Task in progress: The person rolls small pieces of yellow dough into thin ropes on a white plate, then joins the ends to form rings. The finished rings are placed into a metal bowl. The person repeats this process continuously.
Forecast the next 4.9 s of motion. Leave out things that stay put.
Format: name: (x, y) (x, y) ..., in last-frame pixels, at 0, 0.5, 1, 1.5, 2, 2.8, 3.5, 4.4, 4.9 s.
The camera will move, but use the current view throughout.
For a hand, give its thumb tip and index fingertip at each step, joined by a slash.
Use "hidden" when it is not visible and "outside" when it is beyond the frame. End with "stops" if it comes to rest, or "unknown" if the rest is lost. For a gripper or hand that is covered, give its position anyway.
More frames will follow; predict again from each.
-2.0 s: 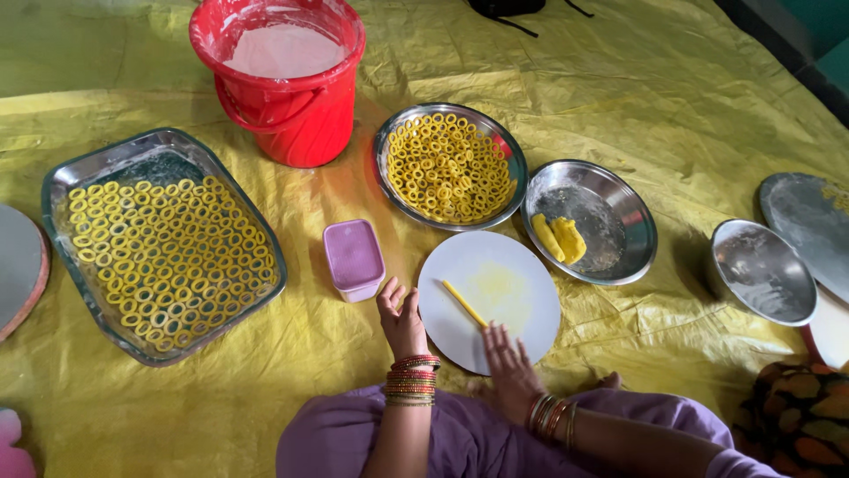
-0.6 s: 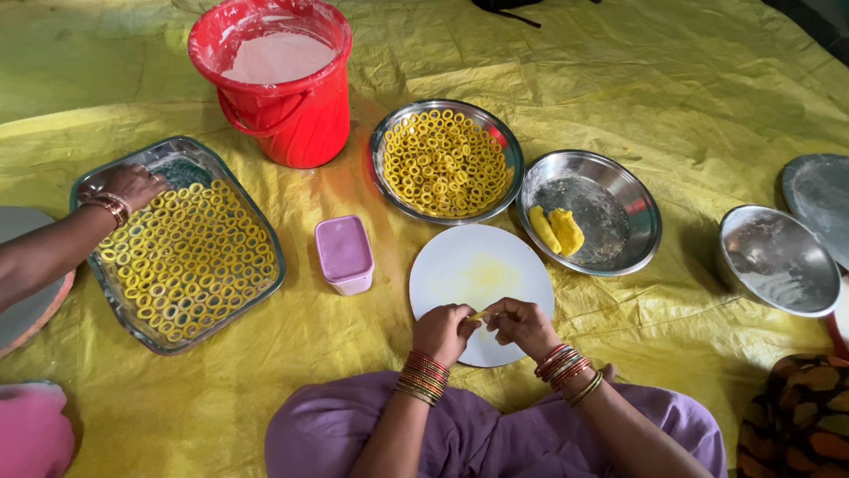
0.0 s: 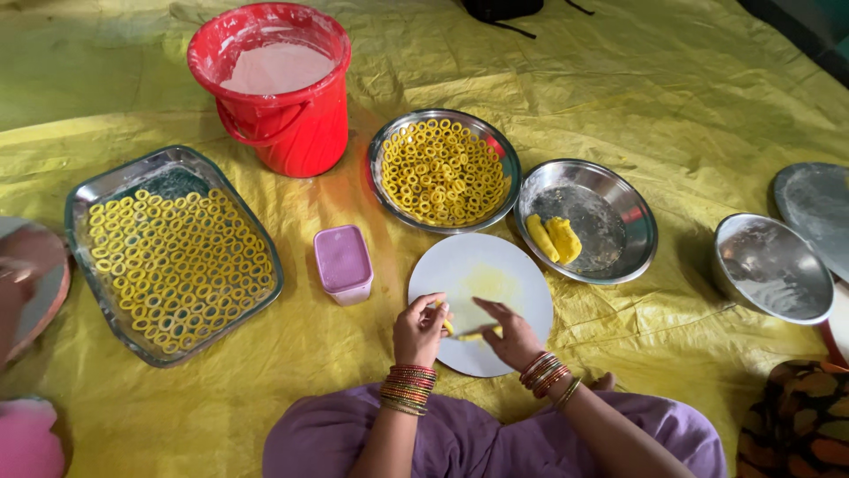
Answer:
yellow dough rope: (478, 335) (480, 325) (480, 325) (479, 323) (477, 322) (476, 319) (480, 315) (475, 301) (482, 288)
small yellow dough piece: (444, 320) (498, 304) hidden hidden hidden hidden hidden hidden hidden
left hand: (445, 305)/(445, 297) (463, 309)/(441, 285) (452, 299)/(436, 278) (380, 281)/(370, 266) (389, 280)/(384, 268) (408, 284)/(403, 272) (413, 286)/(406, 273) stops
right hand: (477, 331)/(473, 299) (507, 309)/(500, 306) (527, 269)/(547, 246) (441, 317)/(460, 270) (471, 376)/(478, 321) (467, 367)/(484, 313) (478, 361)/(493, 308) (455, 365)/(461, 309) (432, 324)/(448, 275)

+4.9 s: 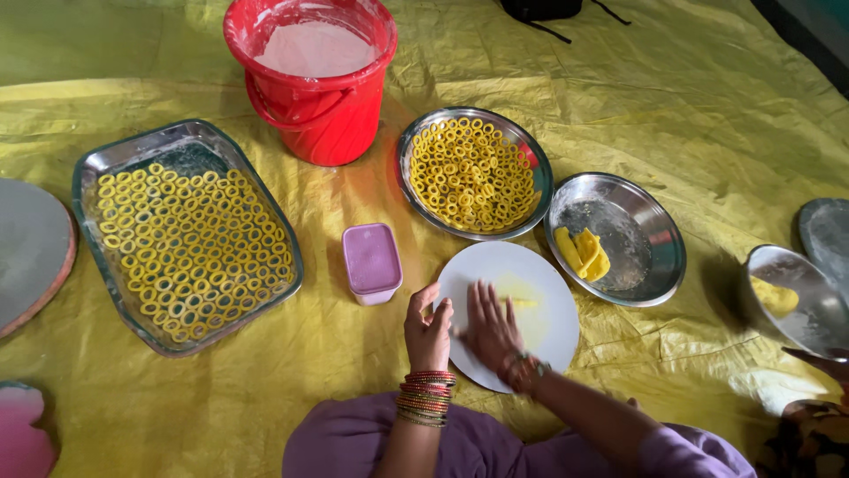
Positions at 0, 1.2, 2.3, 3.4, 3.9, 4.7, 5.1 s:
yellow dough rope: (512, 303) (497, 271) (506, 295) (509, 311) (506, 298) (510, 301) (509, 340)
right hand: (455, 334)/(475, 285) (465, 285)/(498, 248) (492, 322)/(520, 280) (464, 339)/(494, 295) (451, 300)/(478, 257) (457, 308)/(485, 266) (486, 380)/(498, 328)

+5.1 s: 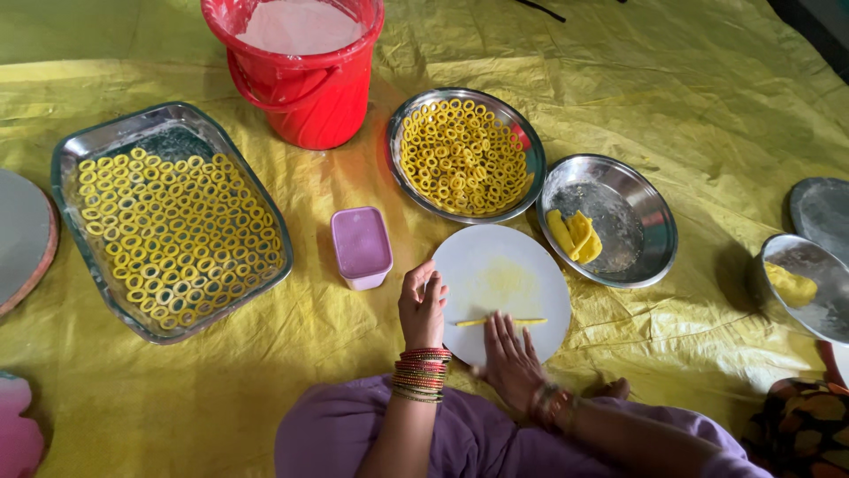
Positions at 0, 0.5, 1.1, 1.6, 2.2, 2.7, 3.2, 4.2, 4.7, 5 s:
yellow dough rope: (500, 321) (503, 313) (502, 280) (503, 312) (502, 319) (499, 303) (501, 321) (493, 298) (498, 269) (497, 301)
right hand: (478, 362)/(489, 310) (471, 351)/(495, 301) (453, 296)/(481, 248) (453, 355)/(460, 302) (452, 367)/(458, 314) (443, 337)/(455, 289) (463, 357)/(470, 306) (474, 342)/(495, 294) (488, 303)/(516, 262) (491, 344)/(516, 298)

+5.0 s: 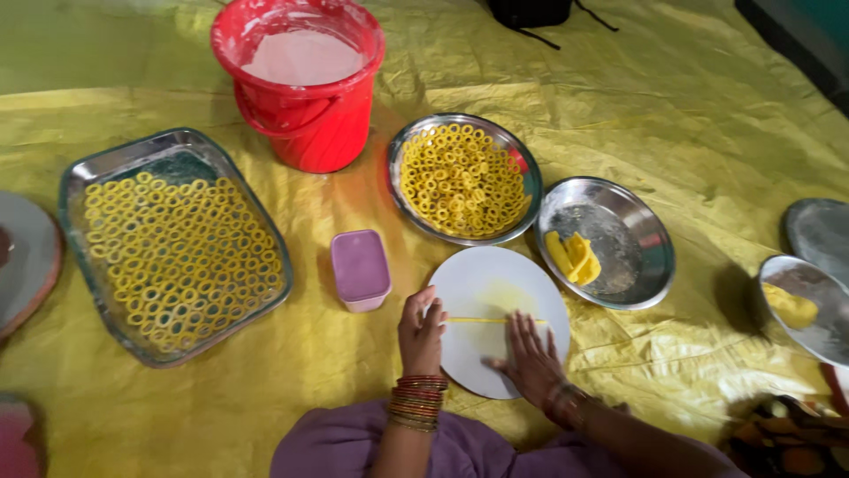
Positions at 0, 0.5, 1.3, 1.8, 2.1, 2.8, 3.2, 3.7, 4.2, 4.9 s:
yellow dough rope: (495, 320) (490, 304) (490, 320) (484, 319) (483, 337) (479, 339) (480, 341) (478, 345) (489, 344) (491, 344)
yellow dough ring: hidden hidden hidden hidden hidden hidden hidden hidden (445, 338) (472, 348)
left hand: (437, 303)/(433, 291) (434, 299)/(430, 288) (451, 326)/(451, 319) (454, 332)/(455, 330) (480, 354)/(474, 337) (479, 349)/(472, 331) (479, 353)/(481, 327) (482, 357)/(490, 330) (448, 339)/(438, 318) (458, 335)/(458, 318)
right hand: (489, 363)/(514, 317) (495, 347)/(518, 304) (554, 349)/(567, 308) (529, 354)/(534, 329) (489, 366)/(489, 335) (490, 365)/(488, 350) (490, 361)/(488, 349) (491, 359)/(488, 349) (484, 357)/(480, 352) (492, 340)/(474, 336)

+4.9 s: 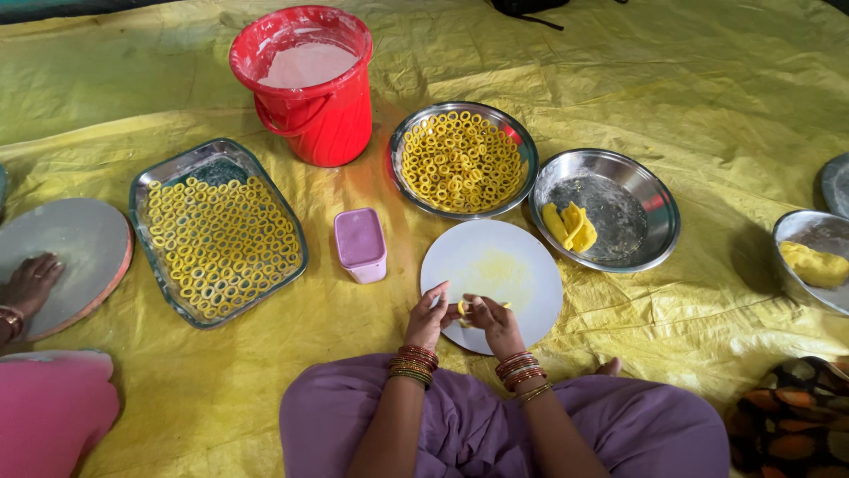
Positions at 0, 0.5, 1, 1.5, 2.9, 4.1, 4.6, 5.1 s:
yellow dough rope: (501, 307) (501, 307) (501, 307) (484, 320) (478, 296) (483, 298) (486, 300) (504, 304)
yellow dough ring: (462, 309) (460, 314) (496, 175) hidden hidden hidden hidden hidden
left hand: (447, 297)/(450, 284) (453, 302)/(455, 293) (446, 309)/(454, 295) (449, 314)/(453, 317) (462, 294)/(467, 286) (483, 298)/(475, 271) (485, 302)/(485, 276) (472, 301)/(460, 275)
right hand: (478, 301)/(465, 299) (472, 312)/(467, 308) (500, 182)/(500, 163) (504, 319)/(501, 300) (488, 304)/(484, 301) (496, 302)/(492, 297) stops

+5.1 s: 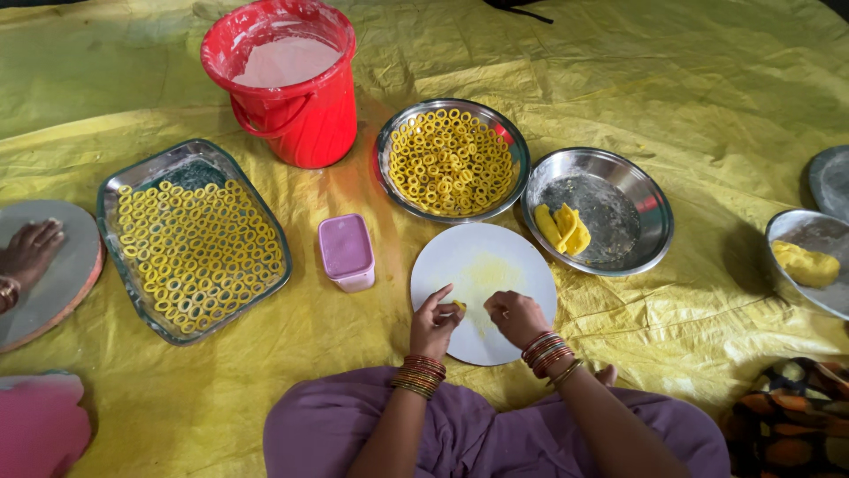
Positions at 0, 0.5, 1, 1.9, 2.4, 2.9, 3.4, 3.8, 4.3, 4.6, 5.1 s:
yellow dough ring: (459, 307) (476, 312) (476, 313) hidden hidden hidden hidden hidden hidden hidden hidden
left hand: (466, 313)/(453, 285) (472, 318)/(467, 289) (465, 312)/(469, 292) (462, 308)/(458, 298) (466, 320)/(474, 301) (485, 333)/(493, 314) (482, 318)/(483, 300) (484, 312)/(484, 292) (490, 319)/(496, 295) (490, 325)/(498, 305) (489, 325)/(491, 302)
right hand: (491, 310)/(489, 305) (485, 295)/(473, 298) (485, 311)/(477, 310) (487, 300)/(490, 286) (507, 324)/(508, 323) (508, 311)/(509, 305) (509, 312)/(501, 307) (501, 320)/(494, 320) (507, 316)/(498, 321) (513, 317)/(499, 316) (506, 316)/(491, 302)

